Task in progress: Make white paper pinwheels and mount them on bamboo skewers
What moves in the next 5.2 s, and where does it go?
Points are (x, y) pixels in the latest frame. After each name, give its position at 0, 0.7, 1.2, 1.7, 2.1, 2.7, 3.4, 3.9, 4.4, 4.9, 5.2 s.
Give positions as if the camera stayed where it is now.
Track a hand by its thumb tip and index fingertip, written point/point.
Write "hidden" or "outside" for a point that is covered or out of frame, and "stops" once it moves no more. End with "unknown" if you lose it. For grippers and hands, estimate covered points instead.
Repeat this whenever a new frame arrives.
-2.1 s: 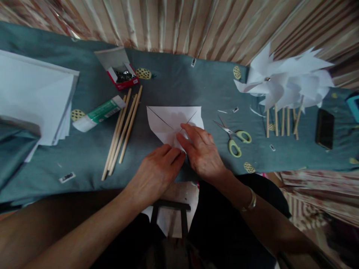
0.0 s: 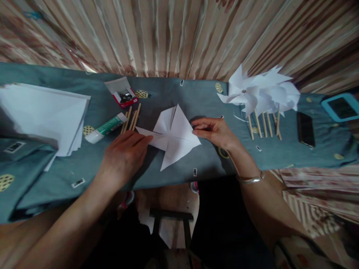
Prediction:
left hand: (145, 144)/(152, 139) (173, 160)/(174, 163) (169, 159)/(168, 163) (179, 165)/(175, 159) (175, 160)/(177, 161) (179, 160)/(183, 154) (180, 160)/(183, 154) (177, 161)/(181, 158) (175, 160)/(181, 157) (171, 163)/(183, 154) (171, 163)/(180, 157)
right hand: (192, 134)/(191, 126) (202, 130)/(196, 125) (202, 155)/(190, 143) (195, 152)/(189, 154) (192, 152)/(188, 155) (191, 154)/(185, 151) (197, 158)/(191, 160) (199, 160)/(192, 148) (190, 146)/(188, 147) (178, 142)/(176, 143) (177, 140)/(176, 142)

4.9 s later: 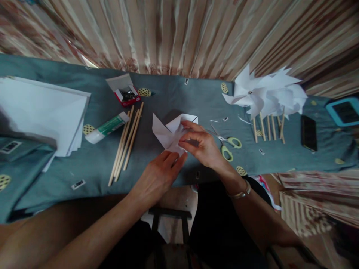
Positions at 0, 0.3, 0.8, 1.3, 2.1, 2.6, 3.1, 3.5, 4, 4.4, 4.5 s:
left hand: (174, 165)/(186, 156) (174, 165)/(183, 159) (176, 164)/(182, 158) (174, 165)/(181, 157) (173, 163)/(181, 156) (173, 165)/(181, 157) (174, 164)/(180, 158) (174, 165)/(179, 159) (173, 163)/(179, 158) (172, 163)/(181, 153) (170, 162)/(179, 152)
right hand: (181, 144)/(179, 144) (180, 142)/(179, 143) (179, 141)/(177, 143) (179, 141)/(176, 143) (177, 141)/(178, 140) (178, 142)/(173, 143) (182, 149)/(170, 141) (181, 150)/(170, 141) (203, 135)/(193, 123) (192, 119)/(191, 102) (193, 119)/(191, 105)

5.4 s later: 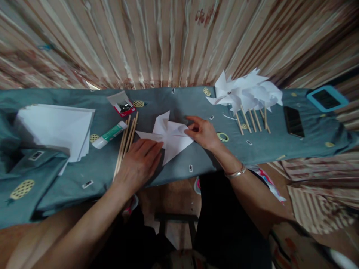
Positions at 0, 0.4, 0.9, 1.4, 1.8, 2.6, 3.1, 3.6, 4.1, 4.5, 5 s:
white paper pinwheel: (167, 137) (173, 142) (173, 141) (170, 142) stops
left hand: (160, 153)/(165, 146) (176, 166)/(177, 161) (172, 163)/(173, 164) (172, 164)/(173, 166) (176, 162)/(176, 160) (173, 165)/(178, 163) (173, 165)/(177, 164) (172, 164)/(176, 165) (173, 164)/(177, 165) (174, 164)/(177, 161) (157, 151)/(161, 148)
right hand: (186, 132)/(184, 119) (197, 145)/(196, 133) (204, 145)/(193, 143) (188, 149)/(186, 148) (180, 144)/(176, 146) (176, 143)/(173, 146) (175, 143)/(173, 146) (173, 143)/(174, 144) (174, 144)/(172, 146) (176, 150)/(168, 145) (179, 149)/(169, 145)

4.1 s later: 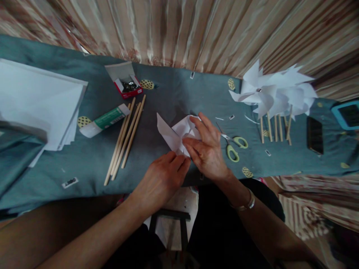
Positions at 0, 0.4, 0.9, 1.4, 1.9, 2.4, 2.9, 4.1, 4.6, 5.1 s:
left hand: (182, 168)/(186, 168) (184, 168)/(187, 164) (168, 152)/(172, 147) (172, 154)/(178, 149) (168, 147)/(173, 134) (172, 143)/(184, 138) (159, 134)/(163, 121) (162, 140)/(167, 126) (162, 143)/(167, 127) (161, 134)/(167, 120)
right hand: (187, 143)/(182, 145) (187, 151)/(178, 143) (191, 150)/(179, 143) (189, 150)/(178, 144) (191, 151)/(179, 142) (194, 153)/(181, 140) (195, 152)/(184, 136) (194, 149)/(179, 138) (186, 149)/(176, 142) (199, 151)/(182, 132)

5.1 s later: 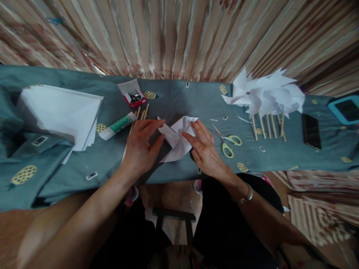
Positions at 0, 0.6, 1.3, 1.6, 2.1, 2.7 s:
left hand: (162, 134)/(166, 123) (164, 136)/(168, 124) (158, 138)/(158, 131) (158, 140)/(158, 134) (172, 139)/(177, 136) (186, 142)/(184, 133)
right hand: (196, 148)/(180, 133) (189, 146)/(177, 140) (190, 148)/(181, 132) (192, 142)/(184, 130) (201, 136)/(197, 123) (199, 127)/(198, 118)

